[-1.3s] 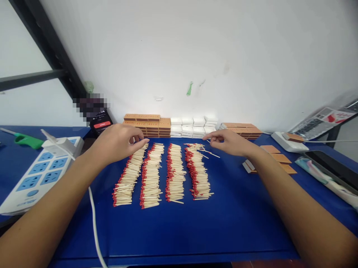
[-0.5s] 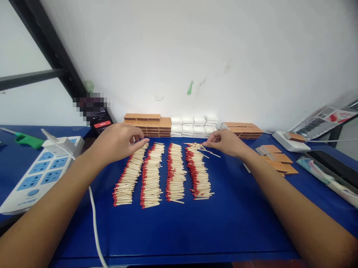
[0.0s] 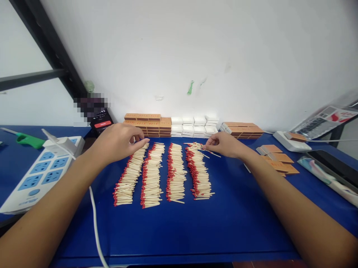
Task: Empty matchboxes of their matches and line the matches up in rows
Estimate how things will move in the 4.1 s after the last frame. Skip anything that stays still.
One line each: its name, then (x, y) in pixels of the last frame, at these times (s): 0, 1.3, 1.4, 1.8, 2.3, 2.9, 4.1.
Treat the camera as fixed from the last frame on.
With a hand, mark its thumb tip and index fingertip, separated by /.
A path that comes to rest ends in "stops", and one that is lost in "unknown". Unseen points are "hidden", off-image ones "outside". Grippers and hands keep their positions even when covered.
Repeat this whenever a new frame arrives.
red-tipped wooden matchstick: (197, 146) (188, 143) (187, 143) (188, 144) (187, 144) (189, 142) (184, 142)
left hand: (147, 141)/(141, 142) (146, 140)/(140, 142) (147, 141)/(141, 142) (156, 142)/(152, 145) (181, 144)/(179, 143) (183, 143)/(181, 144) (179, 141)/(178, 144)
right hand: (200, 148)/(208, 150) (195, 144)/(198, 147) (194, 143)/(197, 147) (195, 143)/(195, 147) (204, 148)/(204, 150) (204, 149)/(206, 148) (199, 146)/(200, 149)

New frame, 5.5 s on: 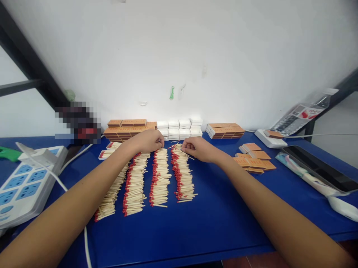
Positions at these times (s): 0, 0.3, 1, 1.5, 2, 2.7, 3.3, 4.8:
left hand: (158, 145)/(163, 149) (168, 148)/(169, 148) (172, 144)/(171, 146) (171, 144)/(172, 147) (171, 147)/(172, 148) (172, 152)/(171, 153) (170, 149)/(170, 150) (166, 148)/(169, 151)
right hand: (183, 149)/(185, 152) (183, 146)/(182, 145) (184, 147)/(183, 149) (183, 147)/(182, 148) (182, 149)/(181, 151) (181, 149)/(180, 151) (182, 147)/(179, 150) (185, 148)/(186, 150)

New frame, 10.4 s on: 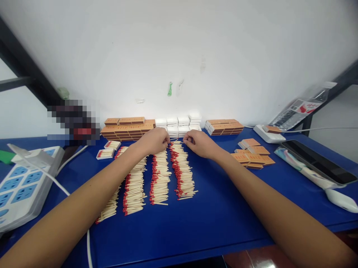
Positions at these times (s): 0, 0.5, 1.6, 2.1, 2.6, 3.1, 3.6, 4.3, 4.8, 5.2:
right hand: (186, 142)/(186, 145) (183, 143)/(184, 146) (184, 143)/(183, 145) (184, 144)/(185, 146) (185, 144)/(185, 147) (185, 145)/(185, 147) (184, 147)/(186, 149) (183, 144)/(183, 145) (183, 142)/(179, 143) (179, 139)/(175, 140)

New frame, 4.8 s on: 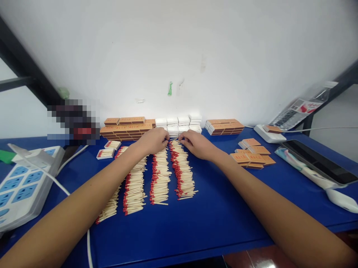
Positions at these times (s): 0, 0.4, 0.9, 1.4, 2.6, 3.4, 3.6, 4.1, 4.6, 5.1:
left hand: (166, 141)/(167, 145) (167, 143)/(169, 149) (168, 143)/(173, 146) (168, 146)/(170, 150) (172, 144)/(173, 149) (176, 144)/(177, 148) (175, 144)/(175, 148) (173, 145)/(172, 151) (173, 146)/(173, 151) (168, 145)/(174, 148)
right hand: (183, 142)/(180, 143) (179, 139)/(175, 140) (183, 141)/(180, 144) (184, 144)/(183, 148) (188, 143)/(189, 144) (191, 141)/(192, 143) (187, 144)/(190, 147) (186, 147)/(191, 151) (182, 145)/(185, 148) (182, 145)/(184, 148)

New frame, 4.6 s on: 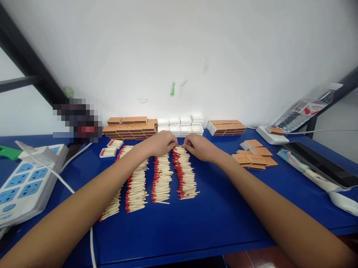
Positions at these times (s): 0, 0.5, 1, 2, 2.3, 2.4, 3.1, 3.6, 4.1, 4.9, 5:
white matchbox tray filled with matches: (108, 152) (108, 152) (108, 152) (108, 152) (108, 152) (108, 152) (108, 152) (108, 152) (108, 152) (102, 156) (103, 156)
left hand: (174, 145)/(174, 151) (170, 145)/(175, 148) (169, 147)/(176, 146) (172, 145)/(180, 147) (171, 145)/(180, 146) (169, 144)/(177, 146) (153, 132)/(157, 131) (104, 140)/(107, 141) (115, 154)/(107, 149) (105, 161)/(104, 157) (107, 160)/(105, 156)
right hand: (184, 145)/(186, 147) (183, 145)/(186, 148) (183, 144)/(186, 146) (184, 143)/(186, 145) (185, 141)/(186, 144) (185, 141)/(187, 143) (187, 140)/(189, 143) (165, 143)/(166, 150) (172, 141)/(170, 147) (194, 135)/(193, 138) (194, 135)/(193, 137)

